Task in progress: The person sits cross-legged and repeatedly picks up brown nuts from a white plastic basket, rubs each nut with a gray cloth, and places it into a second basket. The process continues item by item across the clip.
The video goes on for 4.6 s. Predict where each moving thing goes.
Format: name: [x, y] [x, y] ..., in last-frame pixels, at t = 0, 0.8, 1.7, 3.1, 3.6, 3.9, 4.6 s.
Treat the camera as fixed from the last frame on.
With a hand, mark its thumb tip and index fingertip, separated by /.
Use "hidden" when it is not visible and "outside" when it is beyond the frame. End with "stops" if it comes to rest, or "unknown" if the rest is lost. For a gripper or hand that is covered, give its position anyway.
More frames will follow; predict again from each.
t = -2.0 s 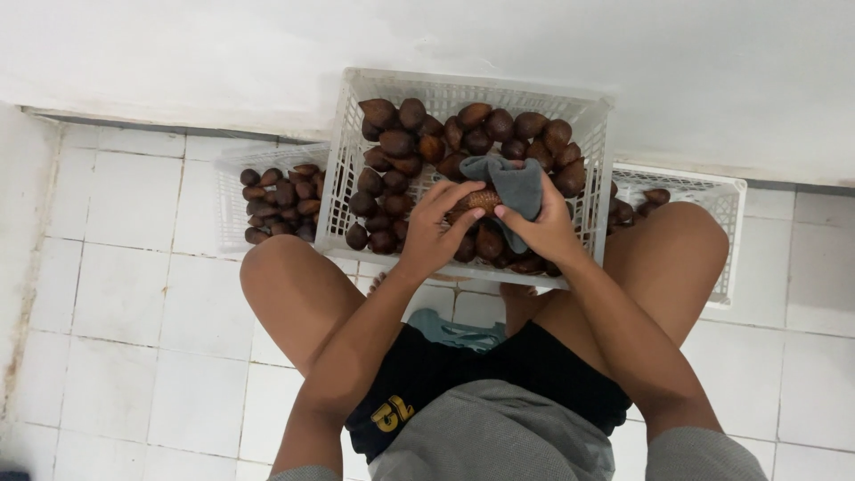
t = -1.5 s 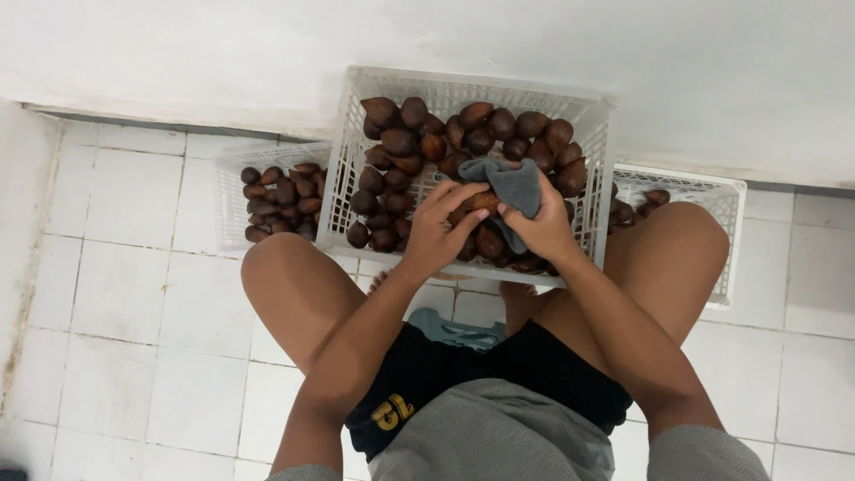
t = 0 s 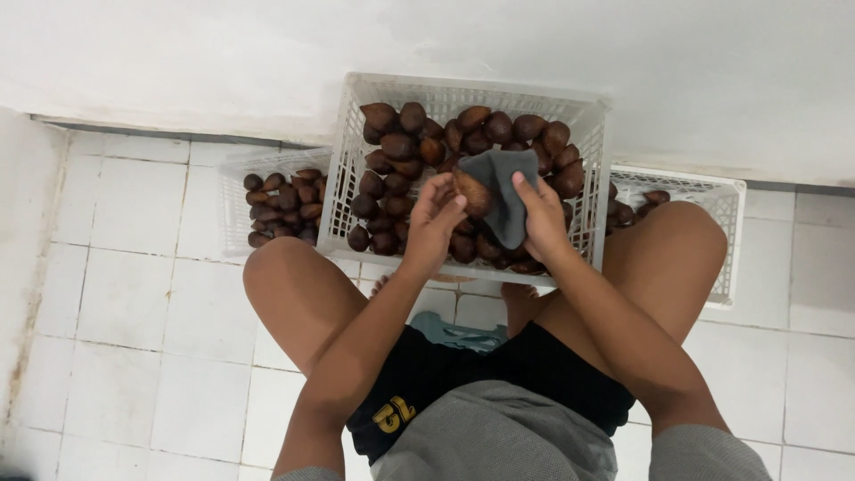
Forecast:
gray cloth: [504, 190] [505, 181] [471, 187] [486, 190] [509, 195] [462, 216] [465, 200]
pointed brown salak fruit: [472, 192] [467, 195] [461, 220] [473, 217] [477, 205] hidden hidden
left hand: [461, 195]/[454, 180] [464, 198]/[471, 174] [465, 202]/[476, 183] [477, 204]/[466, 192] [467, 207]/[478, 193] [460, 205]/[464, 191] [462, 213]/[468, 206]
right hand: [518, 173]/[505, 170] [518, 179]/[509, 170] [477, 211]/[477, 166] [492, 208]/[495, 171] [522, 188]/[508, 185] [472, 238]/[465, 196] [474, 212]/[481, 166]

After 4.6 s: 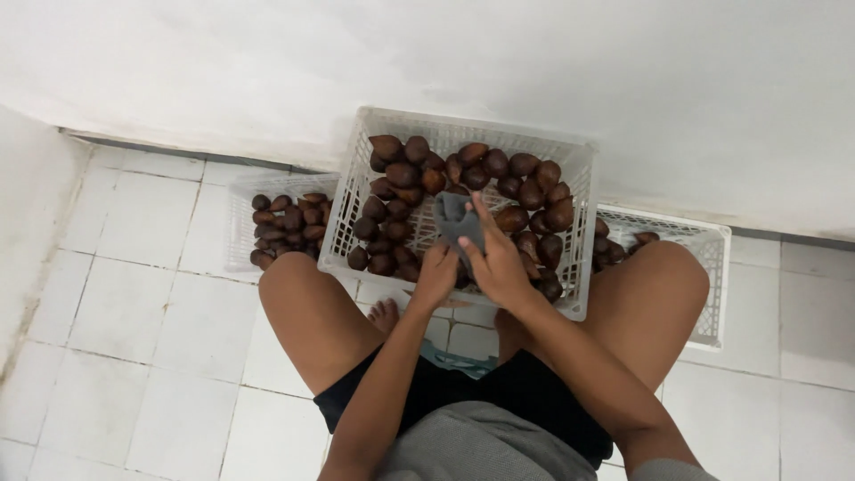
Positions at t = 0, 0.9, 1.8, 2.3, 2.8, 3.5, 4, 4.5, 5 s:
gray cloth: [458, 224] [484, 215] [508, 215] [498, 222] [501, 222] [436, 237] [485, 208] [457, 227] [492, 208]
pointed brown salak fruit: hidden [467, 240] [453, 238] [461, 234] [455, 230] [458, 237] [461, 242] [468, 251] [475, 260]
left hand: [456, 239]/[463, 234] [457, 237]/[465, 224] [459, 230]/[456, 232] [469, 231]/[470, 223] [475, 236]/[463, 229] [450, 236]/[467, 231] [443, 229]/[472, 237] [445, 245]/[467, 268] [449, 241]/[464, 244]
right hand: [466, 236]/[475, 194] [487, 214]/[482, 210] [538, 207]/[524, 200] [519, 217]/[503, 215] [525, 215]/[511, 208] [450, 260]/[439, 226] [487, 216]/[496, 193] [452, 237]/[471, 224] [490, 226]/[502, 210]

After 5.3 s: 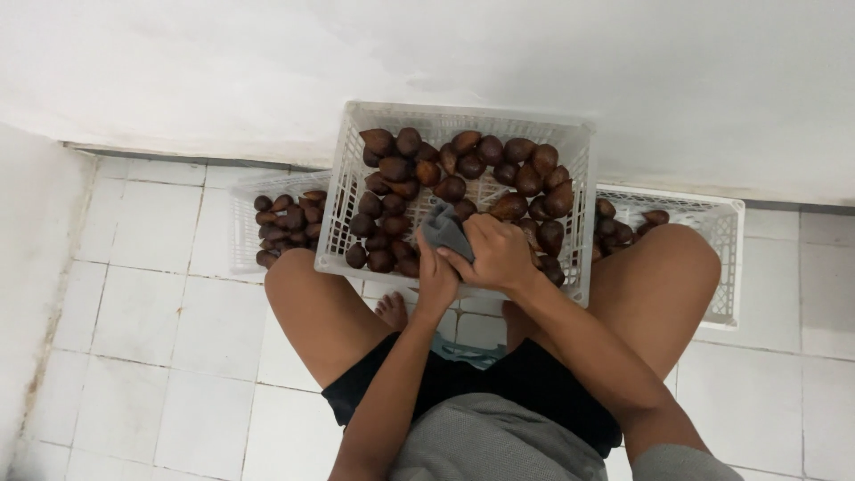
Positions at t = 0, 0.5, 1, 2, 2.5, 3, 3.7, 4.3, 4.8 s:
gray cloth: [446, 232] [473, 216] [452, 228] [516, 188] [470, 211] [451, 218] [466, 214] [478, 217] [445, 230]
pointed brown salak fruit: [465, 253] [455, 255] [459, 251] [466, 242] [458, 240] [442, 241] [447, 238] [476, 248] hidden
left hand: [442, 247]/[428, 219] [423, 225]/[446, 210] [437, 235]/[448, 225] [467, 237]/[474, 218] [462, 243]/[466, 227] [464, 239]/[457, 223] [460, 235]/[456, 229] [488, 257]/[478, 238] [454, 253]/[457, 241]
right hand: [439, 250]/[463, 234] [471, 240]/[492, 211] [446, 247]/[473, 241] [527, 188]/[525, 207] [484, 193]/[467, 212] [459, 232]/[460, 205] [471, 221]/[466, 214] [476, 207]/[475, 224] [456, 250]/[450, 215]

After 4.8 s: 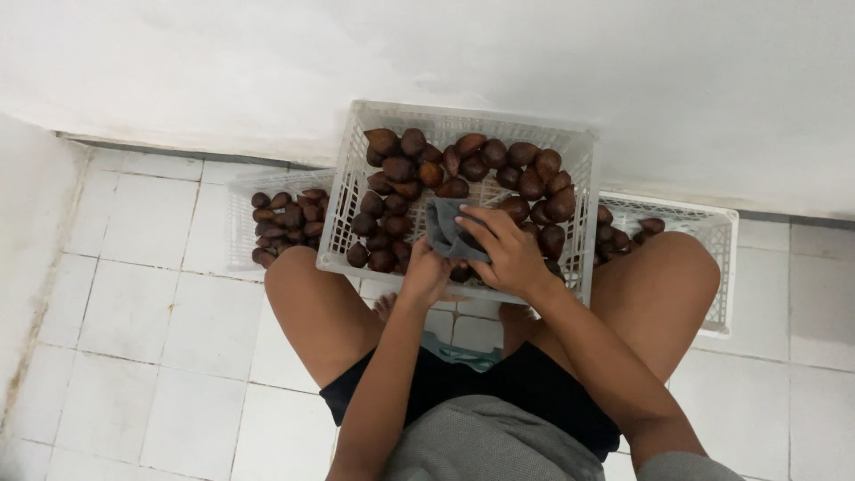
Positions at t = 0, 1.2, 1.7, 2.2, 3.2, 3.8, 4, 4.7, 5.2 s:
gray cloth: [452, 228] [479, 219] [455, 223] [490, 209] [484, 223] [479, 219] [464, 220] [391, 187] [243, 235]
pointed brown salak fruit: hidden [473, 245] [473, 242] [473, 238] [464, 241] [458, 236] [454, 240] [361, 210] [224, 244]
left hand: [457, 252]/[460, 241] [485, 249]/[476, 234] [461, 229]/[463, 213] [472, 242]/[466, 230] [472, 240]/[463, 222] [471, 242]/[464, 217] [472, 241]/[459, 214] [372, 224]/[355, 192] [149, 207]/[156, 209]
right hand: [462, 248]/[457, 214] [482, 213]/[480, 237] [465, 244]/[458, 212] [493, 206]/[488, 222] [475, 230]/[485, 212] [480, 240]/[480, 210] [467, 244]/[466, 206] [378, 218]/[385, 188] [220, 235]/[234, 240]

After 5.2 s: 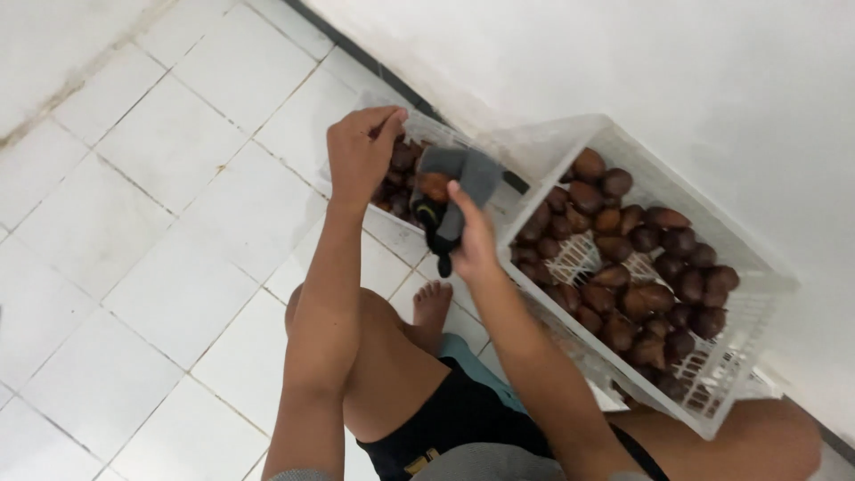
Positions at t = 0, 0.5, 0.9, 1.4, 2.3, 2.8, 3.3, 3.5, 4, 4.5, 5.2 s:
gray cloth: [461, 190] [434, 206] [434, 203] [422, 211] [754, 324] [757, 319] [765, 327] [765, 327] [726, 324] [737, 330] [714, 330]
round dark brown salak fruit: hidden hidden hidden hidden hidden hidden hidden [634, 287] [730, 316] [720, 324] [672, 322]
left hand: [407, 108]/[404, 113] [389, 142]/[383, 123] [401, 139]/[390, 118] [412, 117]/[394, 156] [599, 251]/[598, 229] [599, 302]/[588, 290] [569, 308]/[556, 296] [645, 305]/[635, 280] [730, 342]/[732, 307] [708, 335]/[726, 304] [692, 336]/[686, 315]
right hand: [446, 179]/[440, 186] [416, 204]/[442, 211] [413, 196]/[435, 212] [408, 214]/[421, 209] [736, 328]/[747, 320] [743, 323]/[757, 313] [749, 330]/[756, 324] [744, 331]/[752, 328] [750, 340]/[702, 313] [771, 347]/[722, 313] [695, 345]/[744, 315]

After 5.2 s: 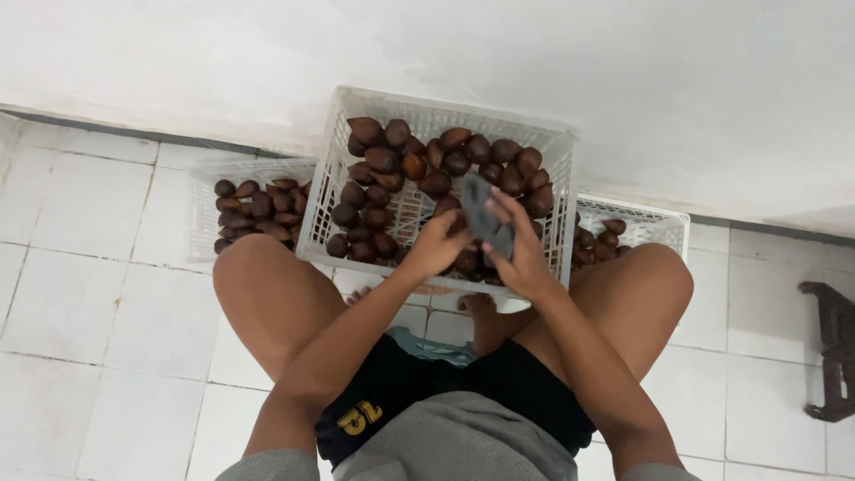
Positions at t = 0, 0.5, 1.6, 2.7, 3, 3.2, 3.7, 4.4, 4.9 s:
gray cloth: [485, 216] [490, 216] [462, 220] [482, 215] [448, 218] [464, 222] [452, 215] [455, 223] [478, 230]
round dark brown salak fruit: [466, 227] [473, 232] [439, 226] [464, 228] [453, 229] [445, 229] [426, 231] [431, 237] [455, 237]
left hand: [480, 231]/[480, 214] [472, 238]/[484, 228] [453, 237]/[448, 222] [467, 231]/[464, 217] [448, 224]/[450, 206] [451, 233]/[445, 226] [442, 220]/[446, 218] [452, 235]/[456, 209] [465, 247]/[461, 226]
right hand: [481, 238]/[496, 191] [499, 199]/[486, 211] [467, 254]/[455, 205] [499, 199]/[480, 200] [447, 248]/[441, 205] [465, 219]/[456, 194] [440, 239]/[442, 197] [452, 238]/[440, 211] [473, 218]/[465, 197]

